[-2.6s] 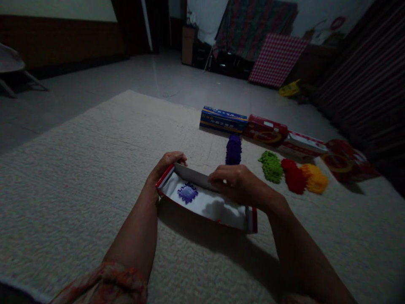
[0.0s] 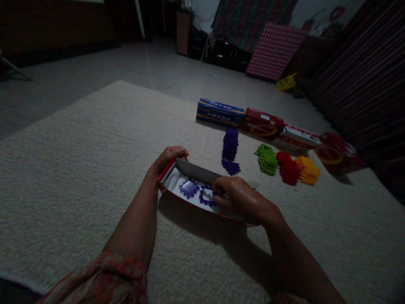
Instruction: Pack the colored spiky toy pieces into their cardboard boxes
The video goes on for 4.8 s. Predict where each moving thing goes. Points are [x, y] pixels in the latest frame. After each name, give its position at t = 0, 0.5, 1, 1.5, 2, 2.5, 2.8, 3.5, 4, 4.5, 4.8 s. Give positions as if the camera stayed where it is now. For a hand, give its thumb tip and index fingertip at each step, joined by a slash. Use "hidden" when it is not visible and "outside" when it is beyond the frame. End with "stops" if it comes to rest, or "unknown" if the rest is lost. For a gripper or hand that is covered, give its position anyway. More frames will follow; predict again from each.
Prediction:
purple spiky square frame: hidden hidden hidden hidden hidden hidden hidden [238, 145] [228, 205] stops
right hand: [218, 197]/[215, 196] [214, 205]/[212, 194] [212, 204]/[213, 195] [188, 197]/[191, 188] [190, 194]/[190, 188] [230, 155]/[229, 157] [234, 153]/[233, 147] [244, 143]/[241, 141] [237, 197]/[234, 202] [242, 199]/[237, 204] [240, 200]/[235, 205]

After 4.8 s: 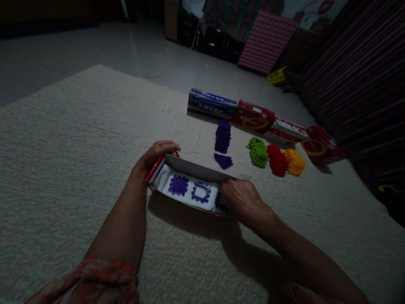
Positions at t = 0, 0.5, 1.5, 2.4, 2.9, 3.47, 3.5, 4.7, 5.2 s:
purple spiky solid square: hidden hidden hidden [198, 185] [177, 183] stops
right hand: [232, 193]/[227, 199] [234, 188]/[234, 196] [230, 148]/[225, 140] [207, 178]/[202, 180] [187, 181]/[186, 183] [181, 193]/[181, 189] [181, 192]/[181, 189] [226, 143]/[227, 138] [228, 143]/[227, 140]

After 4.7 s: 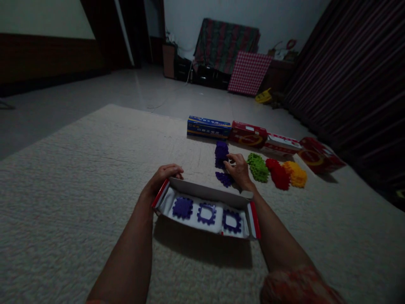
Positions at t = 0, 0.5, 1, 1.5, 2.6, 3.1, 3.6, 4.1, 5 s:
purple spiky pentagon frame: hidden [227, 164] [237, 157] [208, 215] [206, 214] [203, 213] [204, 214] stops
right hand: [226, 162]/[226, 157] [227, 161]/[226, 159] [240, 153]/[239, 152] [217, 209]/[217, 212] [218, 218]/[218, 212] [210, 224]/[209, 216] [211, 223]/[208, 215] [203, 223]/[208, 211] [213, 228]/[208, 209]

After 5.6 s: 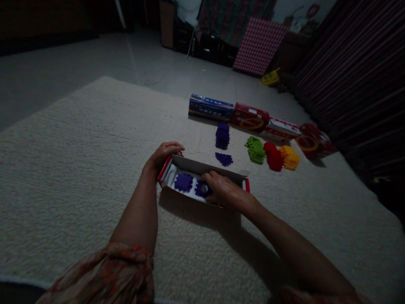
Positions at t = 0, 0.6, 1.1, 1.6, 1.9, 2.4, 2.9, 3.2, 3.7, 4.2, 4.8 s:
purple spiky pentagon frame: hidden hidden hidden hidden [231, 145] [237, 147] [244, 161] [240, 156] [227, 189] [228, 191] [227, 193]
right hand: [210, 197]/[203, 185] [233, 182]/[229, 180] [236, 149]/[233, 145] [228, 146]/[226, 139] [228, 145]/[227, 143] [244, 146]/[245, 144] [249, 157]/[250, 158] [246, 152]/[244, 151] [233, 181]/[228, 183] [237, 185]/[234, 191] [237, 187]/[235, 192]

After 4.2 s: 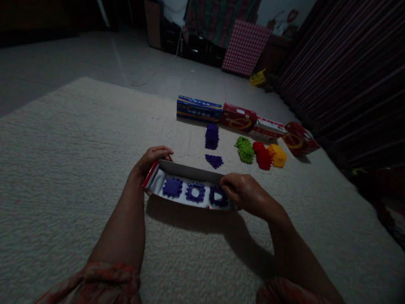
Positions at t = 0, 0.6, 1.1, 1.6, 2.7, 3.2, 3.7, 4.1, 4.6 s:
small purple spiky triangle: hidden hidden hidden hidden hidden [217, 142] [218, 155] [215, 191] [177, 184]
right hand: [226, 188]/[224, 194] [227, 190]/[225, 195] [223, 189]/[218, 194] [224, 189]/[220, 193] [216, 145]/[212, 139] [216, 145]/[214, 142] [223, 155]/[221, 154] [223, 188]/[216, 190] [188, 181]/[182, 184]

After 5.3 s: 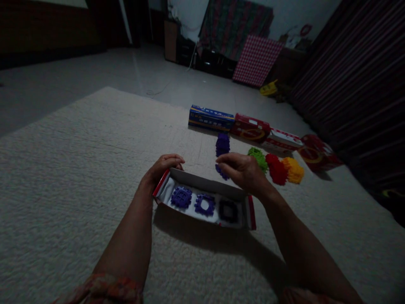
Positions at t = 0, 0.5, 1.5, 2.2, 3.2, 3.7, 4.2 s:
purple spiky square frame: hidden hidden [219, 188] [205, 204] stops
small purple spiky piece: hidden hidden hidden hidden hidden [229, 151] [237, 157]
right hand: [220, 164]/[214, 164] [226, 154]/[223, 147] [224, 182]/[220, 182] [214, 197]/[212, 200] [226, 153]/[223, 146] [234, 150]/[232, 147] [241, 155]/[238, 153]

